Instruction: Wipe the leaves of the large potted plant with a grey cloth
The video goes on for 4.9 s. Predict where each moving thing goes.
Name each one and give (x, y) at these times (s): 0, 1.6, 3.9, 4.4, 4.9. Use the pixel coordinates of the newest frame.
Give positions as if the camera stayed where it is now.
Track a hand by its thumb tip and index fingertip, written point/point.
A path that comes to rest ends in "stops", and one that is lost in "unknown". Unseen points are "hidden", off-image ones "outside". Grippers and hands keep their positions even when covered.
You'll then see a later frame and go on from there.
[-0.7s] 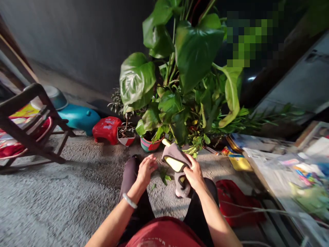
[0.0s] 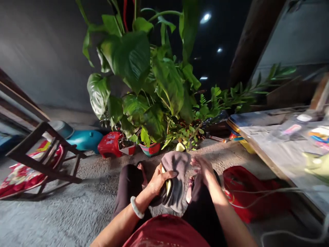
left hand: (177, 174)/(174, 165) (185, 149)/(182, 141) (187, 155)/(187, 147) unknown
right hand: (194, 155)/(193, 156) (187, 139)/(186, 140) unknown

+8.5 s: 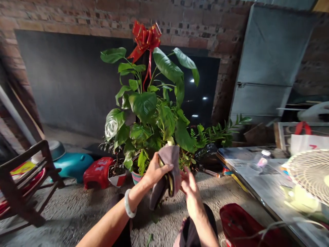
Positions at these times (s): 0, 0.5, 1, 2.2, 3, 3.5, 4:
left hand: (175, 166)/(169, 154) (180, 158)/(174, 149) (166, 135)/(158, 142) (165, 143)/(158, 149) (170, 142)/(166, 148) (149, 155)/(144, 155) (153, 153)/(148, 160)
right hand: (180, 179)/(183, 167) (197, 175)/(201, 175) (188, 154)/(191, 151) (201, 140)/(204, 137) (182, 142)/(182, 138) (171, 160)/(171, 156) (161, 155)/(162, 151)

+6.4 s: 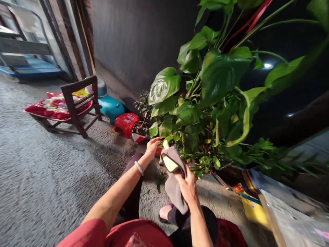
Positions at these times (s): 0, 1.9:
right hand: (176, 167)/(176, 161) (165, 161)/(167, 156)

